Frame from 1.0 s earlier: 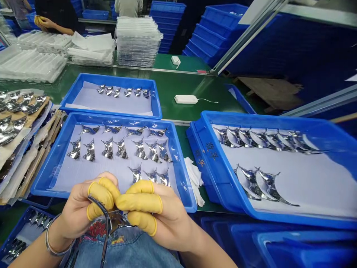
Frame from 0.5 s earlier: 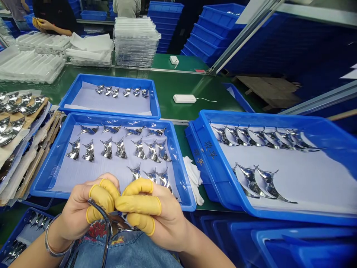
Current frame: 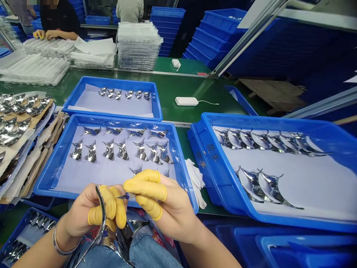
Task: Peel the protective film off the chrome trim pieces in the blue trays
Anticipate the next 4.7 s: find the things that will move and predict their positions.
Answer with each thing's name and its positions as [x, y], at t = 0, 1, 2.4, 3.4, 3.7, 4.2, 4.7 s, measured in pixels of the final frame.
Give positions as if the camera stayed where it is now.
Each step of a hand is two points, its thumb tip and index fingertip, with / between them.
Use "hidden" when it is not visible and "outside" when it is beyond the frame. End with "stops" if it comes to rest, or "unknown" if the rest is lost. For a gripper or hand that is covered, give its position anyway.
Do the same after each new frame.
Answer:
curved chrome trim piece: [109, 234] [111, 231] [130, 203] [125, 209] [121, 207] [125, 203] [130, 206]
left hand: [109, 215]/[112, 216] [117, 210]/[117, 213] [121, 210]/[122, 198] [116, 224]/[121, 193] [110, 216]/[118, 190] [105, 173]/[116, 180] [114, 182]/[117, 192]
right hand: [142, 197]/[125, 190] [126, 219]/[107, 228] [137, 228]/[140, 230] [128, 243]/[131, 233] [124, 230]/[122, 223] [133, 233]/[130, 227] [135, 238]/[138, 238]

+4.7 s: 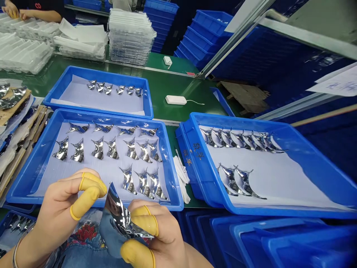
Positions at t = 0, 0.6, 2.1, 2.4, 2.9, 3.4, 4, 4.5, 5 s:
curved chrome trim piece: [117, 217] [118, 215] [130, 201] [129, 201] [130, 202] [129, 202] [127, 200] [130, 199] [130, 206]
left hand: [100, 190]/[103, 202] [90, 178]/[99, 187] [109, 201]/[113, 192] [110, 204]/[116, 200] [97, 196]/[108, 183] [86, 194]/[96, 197] [91, 229]/[115, 219] [109, 237]/[123, 200] [81, 226]/[92, 225]
right hand: [122, 259]/[126, 254] [121, 256]/[121, 245] [143, 213]/[139, 209] [143, 209]/[139, 208] [144, 210]/[140, 208] [142, 211]/[140, 207] [135, 217]/[138, 216] [132, 217]/[136, 212] [142, 211]/[140, 209]

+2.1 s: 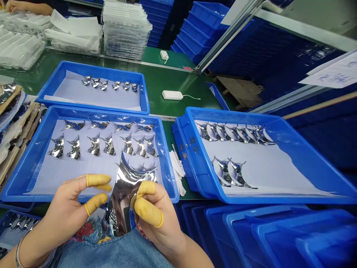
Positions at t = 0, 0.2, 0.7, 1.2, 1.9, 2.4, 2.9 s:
left hand: [105, 195]/[108, 187] [106, 198]/[112, 194] [92, 191]/[103, 177] [80, 188]/[91, 192] [85, 221]/[109, 211] [103, 228]/[117, 193] [75, 220]/[87, 218]
right hand: [136, 204]/[134, 201] [137, 200]/[134, 200] [137, 201]/[134, 200] [135, 202]/[135, 200] [129, 209]/[131, 208] [125, 208]/[130, 204] [135, 202]/[134, 201]

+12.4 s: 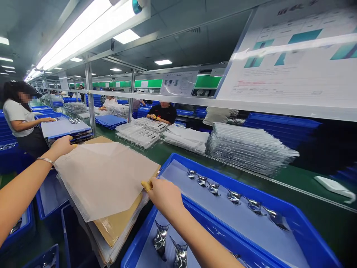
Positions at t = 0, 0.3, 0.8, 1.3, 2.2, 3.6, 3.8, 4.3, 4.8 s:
translucent white paper sheet: [105, 177] [110, 177] [108, 186] [109, 182] [111, 175] [102, 180] [100, 179] [144, 186] hidden
left hand: [76, 143]/[73, 141] [107, 147]/[106, 145] [110, 148]/[109, 146] [112, 145]/[111, 145] [111, 128]/[111, 129] [129, 163]/[130, 154] [137, 179]/[139, 167] [169, 216]/[172, 193] outside
right hand: [142, 184]/[146, 190] [117, 208]/[116, 192] [117, 209]/[115, 197] [116, 210]/[115, 197] [116, 212]/[115, 198] [126, 228]/[124, 209] [168, 266]/[157, 234] unknown

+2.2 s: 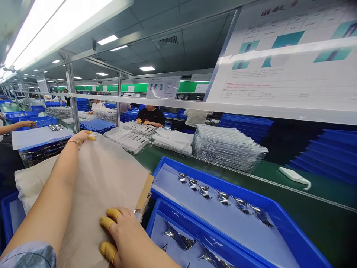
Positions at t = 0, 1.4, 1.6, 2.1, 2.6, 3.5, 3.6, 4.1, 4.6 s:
translucent white paper sheet: [95, 194] [83, 202] [79, 202] [134, 215] hidden hidden hidden hidden hidden
left hand: [96, 135]/[96, 135] [116, 175]/[118, 164] [126, 195]/[128, 179] [168, 252]/[168, 214] outside outside outside outside unknown
right hand: [100, 250]/[99, 227] outside/[111, 245] outside unknown

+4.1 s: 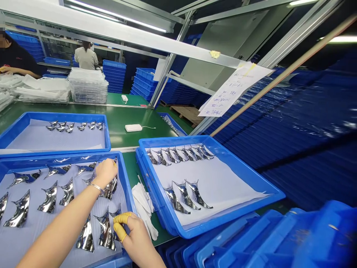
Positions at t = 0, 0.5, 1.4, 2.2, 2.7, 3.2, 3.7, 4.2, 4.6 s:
curved chrome trim piece: [112, 185] [111, 193] [105, 227] [104, 229] [103, 236] [98, 243] [91, 242] [88, 241] [91, 242]
right hand: [117, 224]/[111, 225] [125, 208]/[121, 200] [101, 251]/[106, 258] [97, 252]/[107, 261] [97, 255]/[101, 256] [99, 240]/[101, 242] [131, 180]/[135, 177] [137, 177]/[136, 171] [114, 233]/[106, 219]

